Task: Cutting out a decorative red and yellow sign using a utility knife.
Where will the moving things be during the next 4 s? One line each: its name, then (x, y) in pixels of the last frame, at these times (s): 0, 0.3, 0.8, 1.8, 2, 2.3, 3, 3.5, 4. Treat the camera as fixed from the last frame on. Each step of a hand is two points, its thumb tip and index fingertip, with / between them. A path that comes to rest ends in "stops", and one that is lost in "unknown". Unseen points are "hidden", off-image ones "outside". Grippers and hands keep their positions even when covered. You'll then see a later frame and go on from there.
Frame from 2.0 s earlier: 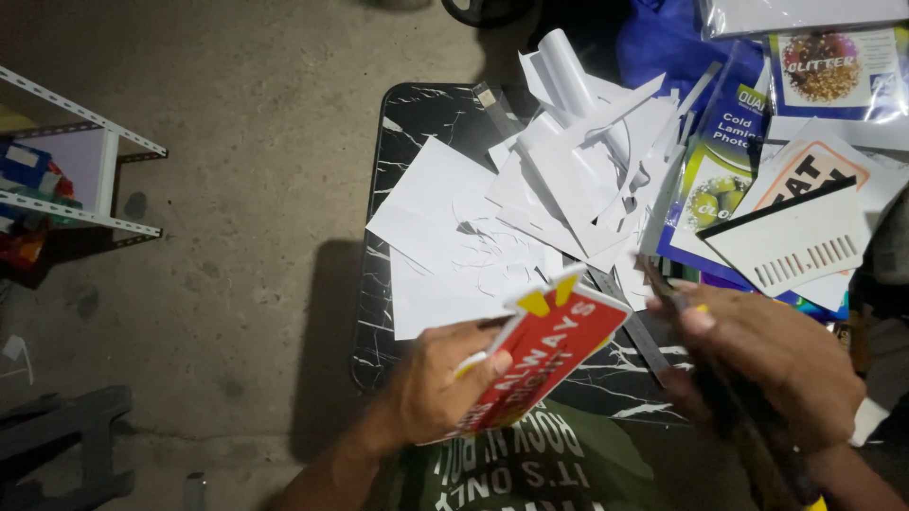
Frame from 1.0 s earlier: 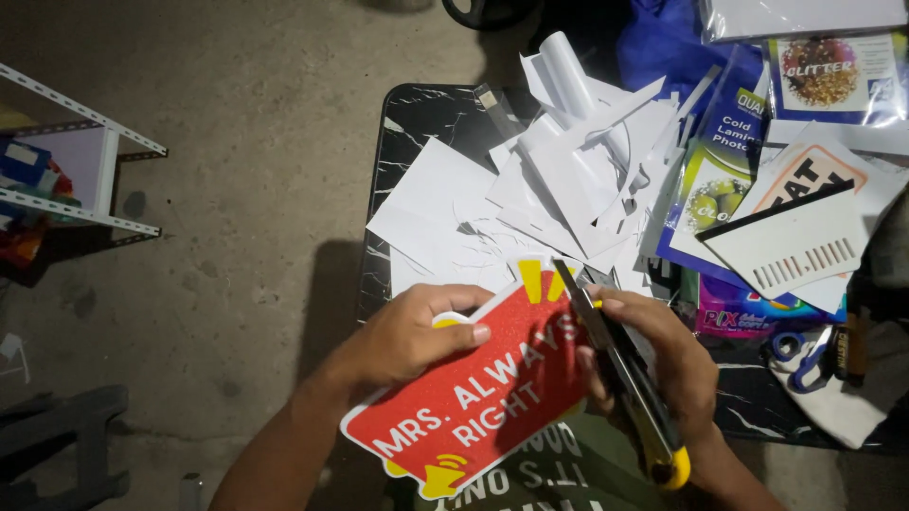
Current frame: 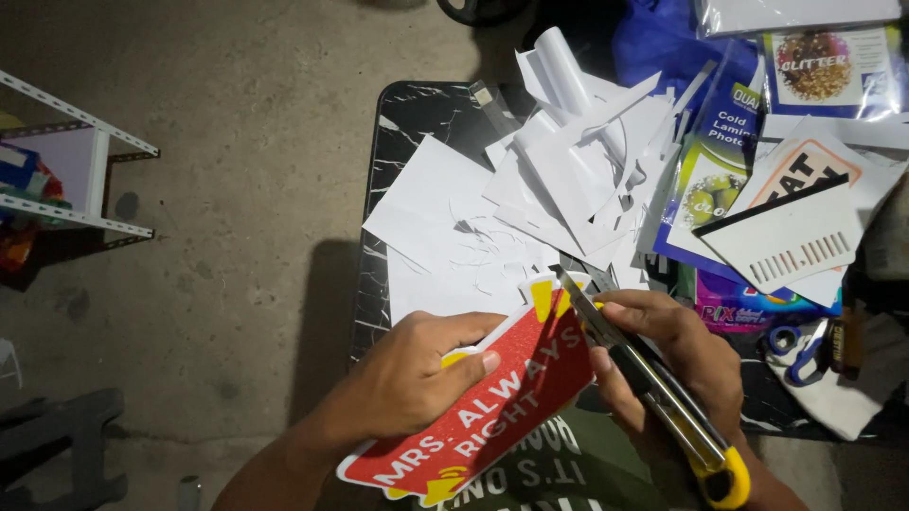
red and yellow "Mrs. Always Right" sign: (477, 397) (481, 397) (480, 398) (459, 384) (432, 392) (439, 415) (437, 424) stops
black and yellow utility knife: (658, 393) (694, 391) (648, 399) (704, 373) (658, 322) (658, 321) (603, 344) (606, 369) (605, 319)
left hand: (492, 354)/(522, 330) (487, 363)/(516, 339) (491, 360)/(518, 341) (453, 316)/(474, 310) (438, 325)/(459, 316) (462, 356)/(483, 353) (464, 364)/(482, 357) stops
right hand: (598, 348)/(619, 311) (637, 352)/(661, 312) (596, 354)/(620, 320) (664, 340)/(696, 315) (673, 366)/(666, 312) (676, 318)/(680, 281) (601, 335)/(569, 315) (606, 369)/(575, 333) (584, 326)/(563, 298)

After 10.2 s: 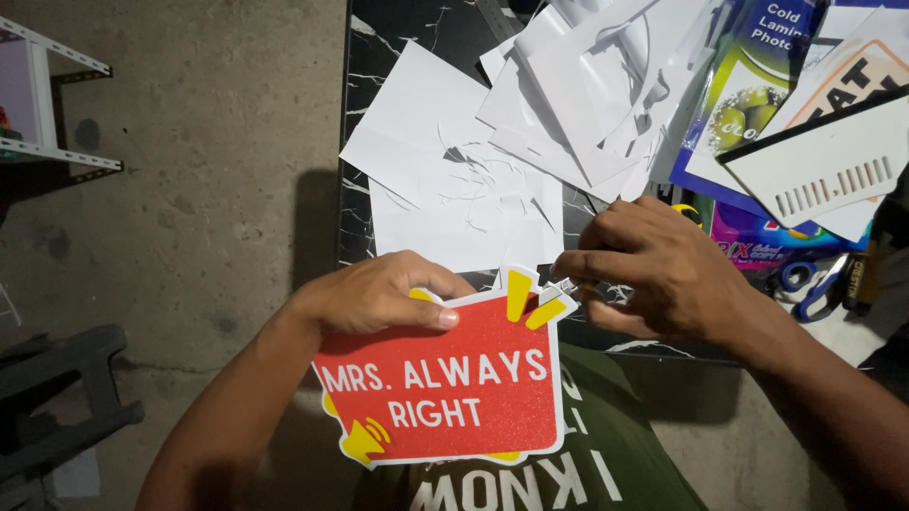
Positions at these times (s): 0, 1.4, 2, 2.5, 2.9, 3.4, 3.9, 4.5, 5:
red and yellow "Mrs. Always Right" sign: (433, 378) (432, 378) (449, 321) (454, 342) stops
black and yellow utility knife: (614, 257) (617, 294) (632, 248) (601, 265) (597, 268) (596, 270) (595, 271) (592, 273) (586, 277)
left hand: (450, 320)/(481, 310) (440, 316)/(466, 309) (437, 259)/(460, 250) (452, 286)/(477, 275) (451, 285)/(476, 278) (454, 288)/(479, 283) stops
right hand: (583, 301)/(560, 265) (600, 312)/(577, 288) (613, 217)/(593, 211) (595, 252)/(572, 237) (590, 260)/(568, 243) (588, 260)/(565, 240) (590, 262)/(565, 245) (582, 265)/(564, 248) (579, 269)/(560, 254)

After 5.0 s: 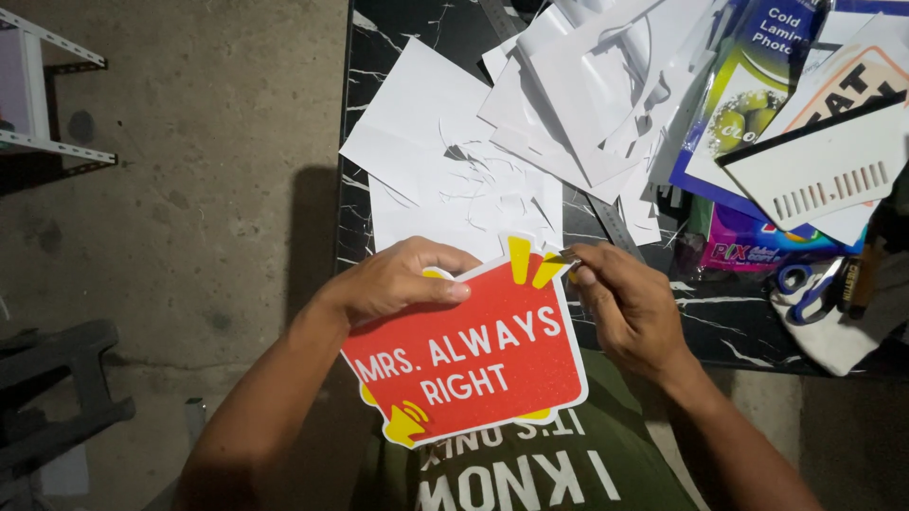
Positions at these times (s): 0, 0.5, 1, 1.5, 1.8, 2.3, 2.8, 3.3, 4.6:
red and yellow "Mrs. Always Right" sign: (462, 348) (462, 348) (461, 347) (463, 347) (464, 346) (443, 242) (522, 256) (559, 292) (562, 304)
black and yellow utility knife: (594, 281) (592, 283) (590, 286) (592, 280) (614, 274) (657, 275) (615, 286) (556, 315) (572, 321)
left hand: (463, 295)/(485, 287) (465, 294)/(488, 286) (467, 293)/(488, 285) (470, 292)/(493, 283) (476, 293)/(496, 283) (405, 198)/(417, 182) (481, 297)/(498, 289) (523, 350)/(533, 324) (527, 385)/(533, 372)
right hand: (586, 272)/(568, 257) (582, 276)/(564, 262) (576, 283)/(571, 283) (581, 281)/(581, 284) (623, 265)/(603, 251) (658, 257)/(671, 196) (608, 307)/(620, 239) (566, 348)/(562, 290) (593, 352)/(579, 297)

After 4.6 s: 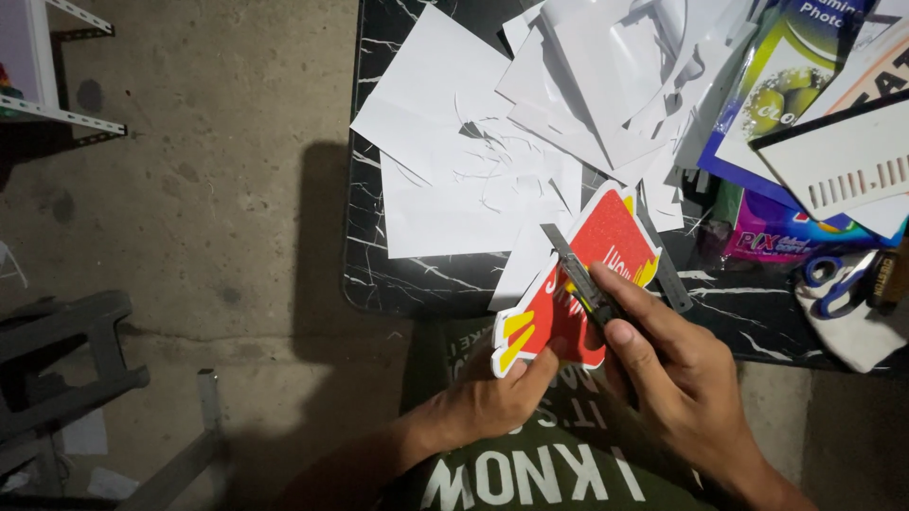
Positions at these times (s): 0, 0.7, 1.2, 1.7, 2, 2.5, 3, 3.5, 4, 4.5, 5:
black and yellow utility knife: (594, 298) (593, 303) (589, 308) (584, 314) (581, 318) (575, 323) (569, 331) (562, 336) (551, 342) (557, 338) (557, 338)
left hand: (542, 363)/(549, 350) (549, 360)/(547, 350) (558, 360)/(554, 340) (541, 366)/(546, 351) (542, 365)/(536, 360) (541, 366)/(541, 350) (544, 362)/(549, 342) (536, 366)/(554, 339) (514, 389)/(504, 384) (526, 377)/(536, 360) (527, 376)/(530, 363)
right hand: (615, 331)/(603, 274) (616, 339)/(597, 281) (613, 345)/(595, 287) (608, 351)/(590, 294) (608, 354)/(587, 299) (603, 361)/(583, 306) (597, 368)/(574, 313) (589, 376)/(566, 317) (583, 380)/(561, 324) (583, 375)/(560, 317) (586, 377)/(567, 316)

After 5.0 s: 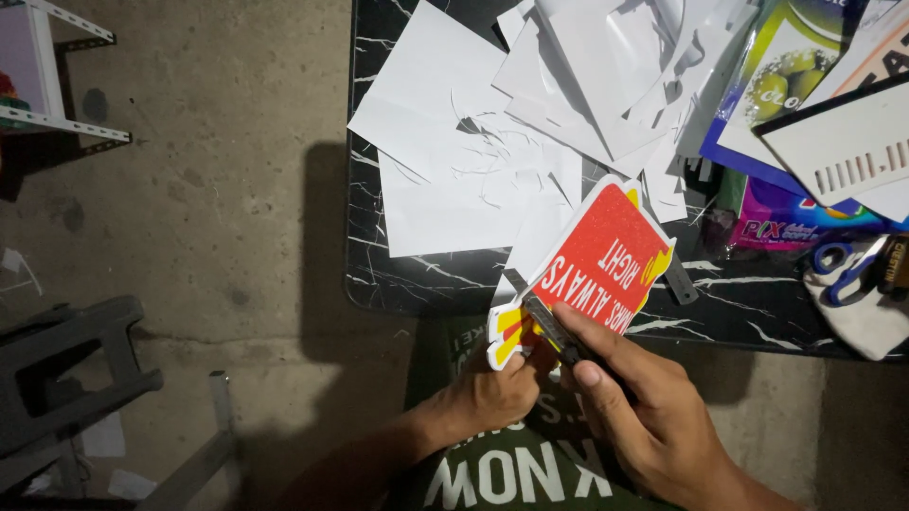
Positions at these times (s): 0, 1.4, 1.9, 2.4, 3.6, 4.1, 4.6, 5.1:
red and yellow "Mrs. Always Right" sign: (591, 274) (582, 274) (439, 279) (459, 348) stops
black and yellow utility knife: (557, 335) (711, 293) (677, 227) (627, 258) (592, 270) (592, 280) (592, 272) (590, 281)
left hand: (530, 373)/(533, 360) (556, 346)/(560, 321) (404, 208)/(416, 169) (478, 275)/(508, 251) (479, 274)/(505, 259) (476, 270)/(502, 261) stops
right hand: (587, 374)/(567, 313) (735, 295)/(706, 230) (671, 234)/(681, 204) (619, 272)/(602, 240) (574, 238)/(596, 264) (576, 247)/(593, 274) (579, 237)/(595, 263) (578, 249)/(591, 274)

